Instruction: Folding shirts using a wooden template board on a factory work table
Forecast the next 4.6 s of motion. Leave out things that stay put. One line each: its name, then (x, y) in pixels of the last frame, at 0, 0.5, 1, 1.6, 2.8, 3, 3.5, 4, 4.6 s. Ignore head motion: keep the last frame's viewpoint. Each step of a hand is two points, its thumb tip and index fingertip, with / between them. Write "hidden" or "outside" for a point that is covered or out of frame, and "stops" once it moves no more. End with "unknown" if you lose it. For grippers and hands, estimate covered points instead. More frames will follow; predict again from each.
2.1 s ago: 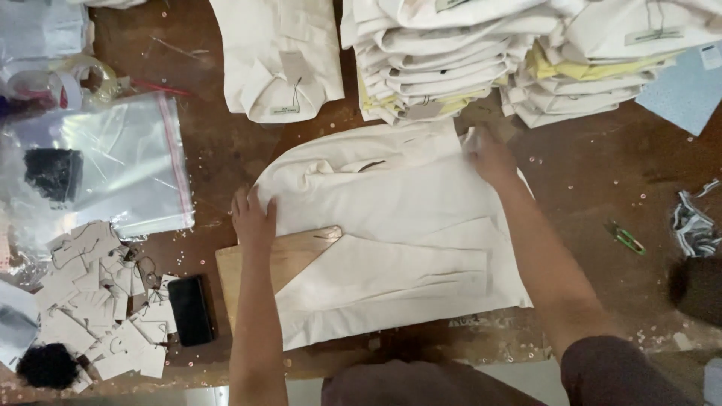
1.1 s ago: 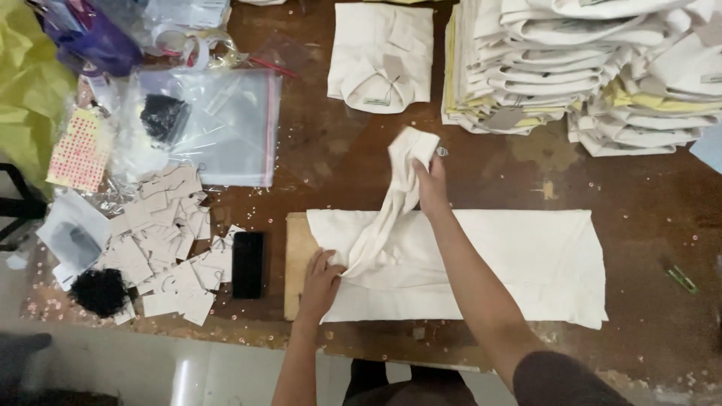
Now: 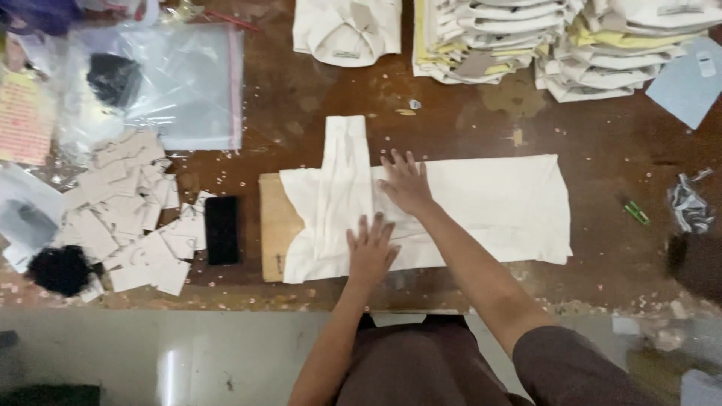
cream collared shirt: (423, 214) (409, 214) (389, 208) (361, 212) (350, 223) (346, 216) (352, 215) (339, 205) (277, 164)
wooden template board: (278, 226) (278, 226) (278, 226) (278, 226) (411, 261) (406, 259) (449, 241) (504, 169) (504, 169)
left hand: (395, 245)/(388, 224) (562, 271)/(558, 236) (490, 254)/(493, 253) (393, 256)/(374, 255) (362, 298)/(363, 290) (354, 283)/(340, 285) (356, 277)/(339, 284) (322, 257)/(314, 261) (128, 155)/(123, 147)
right hand: (384, 183)/(389, 163) (553, 172)/(562, 151) (518, 183)/(502, 177) (362, 216)/(351, 220) (386, 212)/(379, 208) (424, 229)/(421, 230) (500, 262)/(493, 260) (382, 234)/(381, 204) (242, 199)/(248, 174)

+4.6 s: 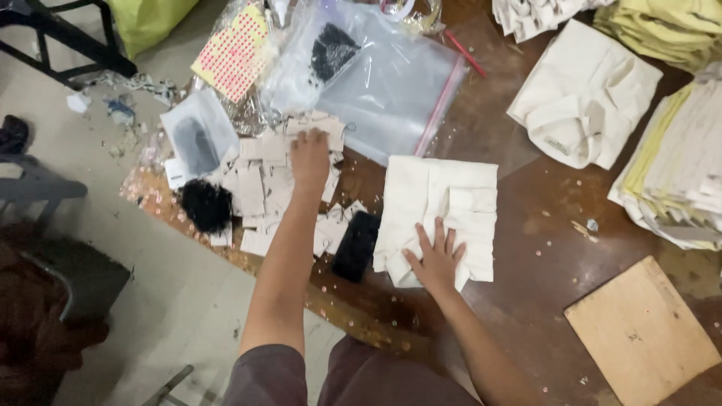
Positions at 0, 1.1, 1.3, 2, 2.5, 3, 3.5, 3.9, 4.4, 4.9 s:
cream collared shirt: (438, 220) (499, 288) (501, 292) (501, 292) (503, 292) (508, 286) (507, 299) (513, 309) (516, 313) (512, 307)
paper hang tag with string: hidden (477, 280) (519, 327) (542, 355) outside (535, 385) (539, 389) hidden hidden hidden
left hand: (322, 150)/(323, 141) (475, 275)/(483, 260) (532, 333)/(526, 310) (573, 375)/(552, 346) (485, 357)/(489, 344) (492, 352)/(490, 348) (496, 359)/(499, 357) (503, 343)/(502, 338) (516, 381)/(523, 354) (516, 378)/(520, 351)
right hand: (405, 249)/(418, 224) (486, 327)/(512, 299) (525, 372)/(559, 357) (557, 364)/(551, 355) (616, 391)/(619, 391) (494, 362)/(494, 355) (498, 370)/(506, 362) (503, 396)/(501, 393) (526, 386)/(522, 384) (512, 375)/(510, 367)

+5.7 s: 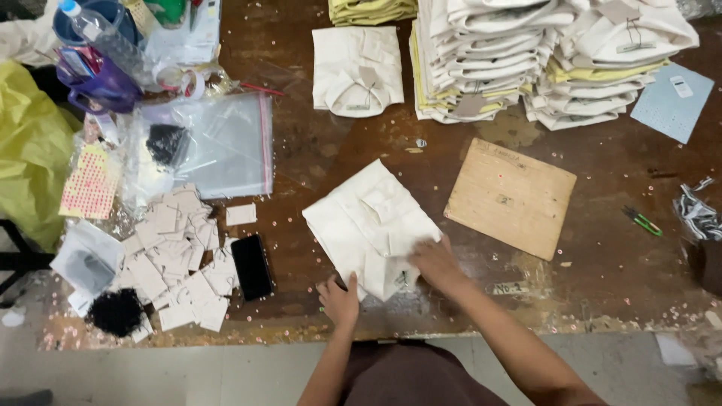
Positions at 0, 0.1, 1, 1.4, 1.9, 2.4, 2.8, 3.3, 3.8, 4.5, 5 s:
cream collared shirt: (373, 228) (368, 231) outside outside outside hidden hidden hidden hidden hidden hidden
paper hang tag with string: hidden (378, 263) outside outside hidden hidden hidden hidden hidden hidden hidden
cream collared shirt: hidden hidden hidden hidden hidden outside outside outside outside (462, 230) (465, 253)
left hand: (355, 273)/(335, 279) (359, 268)/(342, 279) outside outside (501, 260)/(501, 255) outside outside outside outside (332, 314)/(325, 302) (393, 224)/(385, 207)
right hand: (417, 268)/(411, 262) (393, 225)/(397, 199) unknown

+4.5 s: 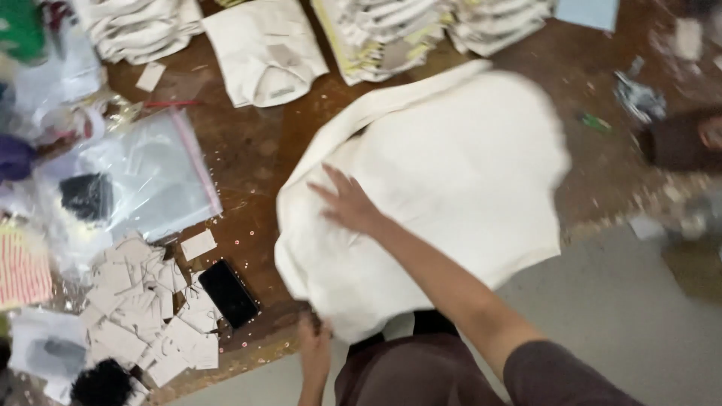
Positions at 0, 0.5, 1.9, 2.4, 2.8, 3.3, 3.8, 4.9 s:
wooden template board: (472, 135) (472, 135) (549, 118) (323, 243) (290, 255) stops
cream collared shirt: (423, 197) (434, 214) (405, 205) (412, 198) (412, 198) (432, 192) (418, 178) (417, 174)
left hand: (325, 320)/(315, 309) (356, 211)/(342, 195) (341, 282)/(336, 273) (288, 311)/(277, 301) (354, 340)/(344, 331) (352, 316)/(309, 306) (331, 336)/(317, 337) (324, 226)/(320, 237)
right hand: (325, 208)/(317, 181) (486, 216)/(499, 195) (590, 139)/(599, 132) (369, 246)/(370, 225) (529, 279)/(521, 285) (524, 230)/(527, 236) (473, 244)/(486, 229) (484, 133)/(466, 125)

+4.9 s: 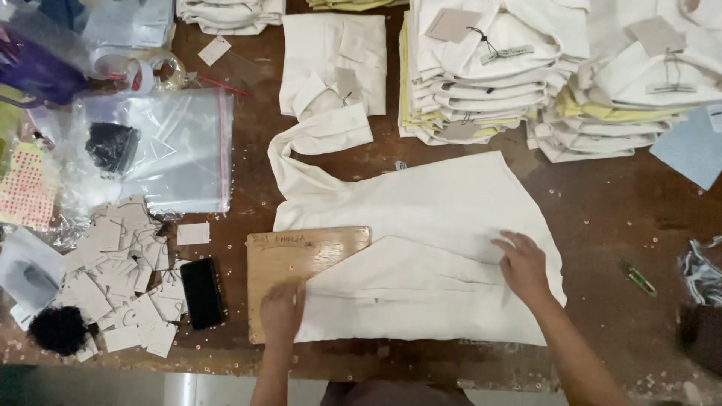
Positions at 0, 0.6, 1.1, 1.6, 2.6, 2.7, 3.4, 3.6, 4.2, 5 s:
cream collared shirt: (423, 254) (413, 280) (417, 276) (403, 298) (409, 285) (409, 287) (410, 281) (409, 286) (387, 287) (322, 297)
left hand: (304, 282)/(297, 289) (311, 271)/(300, 264) (309, 311)/(299, 288) (302, 340)/(317, 323) (360, 329)/(355, 312) (372, 324)/(358, 310) (521, 307)/(526, 293) (542, 338)/(538, 315) (476, 337)/(469, 329) (285, 363)/(287, 350)
right hand: (505, 255)/(490, 239) (487, 271)/(487, 261) (336, 208)/(351, 210) (332, 367)/(323, 373) (460, 268)/(467, 247) (533, 272)/(548, 259) (540, 276)/(534, 252) (547, 275)/(540, 251) (508, 274)/(492, 271) (276, 309)/(269, 303)

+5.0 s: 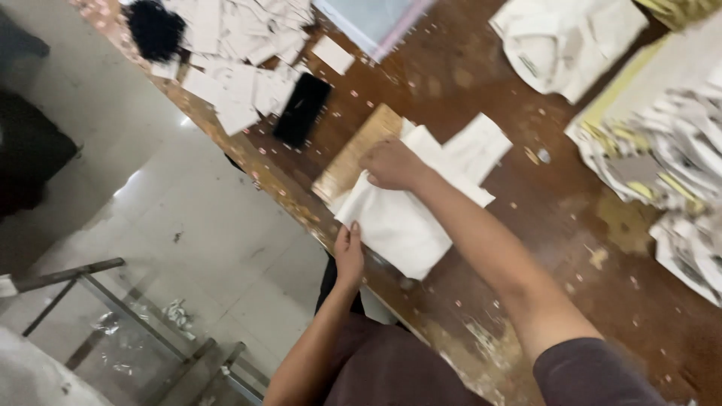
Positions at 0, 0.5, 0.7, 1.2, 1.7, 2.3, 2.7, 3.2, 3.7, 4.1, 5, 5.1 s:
wooden template board: (355, 156) (367, 136) (458, 282) (427, 289) (446, 266) (556, 284) stops
cream collared shirt: (412, 203) (401, 192) (424, 217) (409, 219) (413, 213) (420, 202) (400, 180) (400, 174) (421, 196) (421, 196) (424, 201) (422, 202)
paper hang tag with string: (333, 54) (333, 54) (333, 54) (333, 54) (333, 54) (333, 54) (333, 54) (345, 57) (373, 146) (400, 231) (464, 291) (448, 276)
left hand: (358, 225)/(355, 218) (338, 201)/(329, 205) (361, 270)/(363, 266) (375, 269)/(363, 258) (387, 268)/(373, 264) (392, 250)/(381, 249) (345, 164)/(333, 163) (344, 12)/(341, 16) (415, 209)/(417, 212) (422, 296)/(420, 294) (408, 256)/(415, 251) (413, 260)/(409, 255)
right hand: (375, 178)/(368, 169) (427, 157)/(440, 142) (477, 180)/(472, 154) (470, 240)/(479, 235) (445, 283)/(444, 286) (557, 319)/(584, 326) (371, 190)/(385, 170) (373, 175)/(387, 158) (422, 220)/(430, 201) (424, 298)/(425, 287) (426, 279)/(423, 267) (420, 275)/(414, 268)

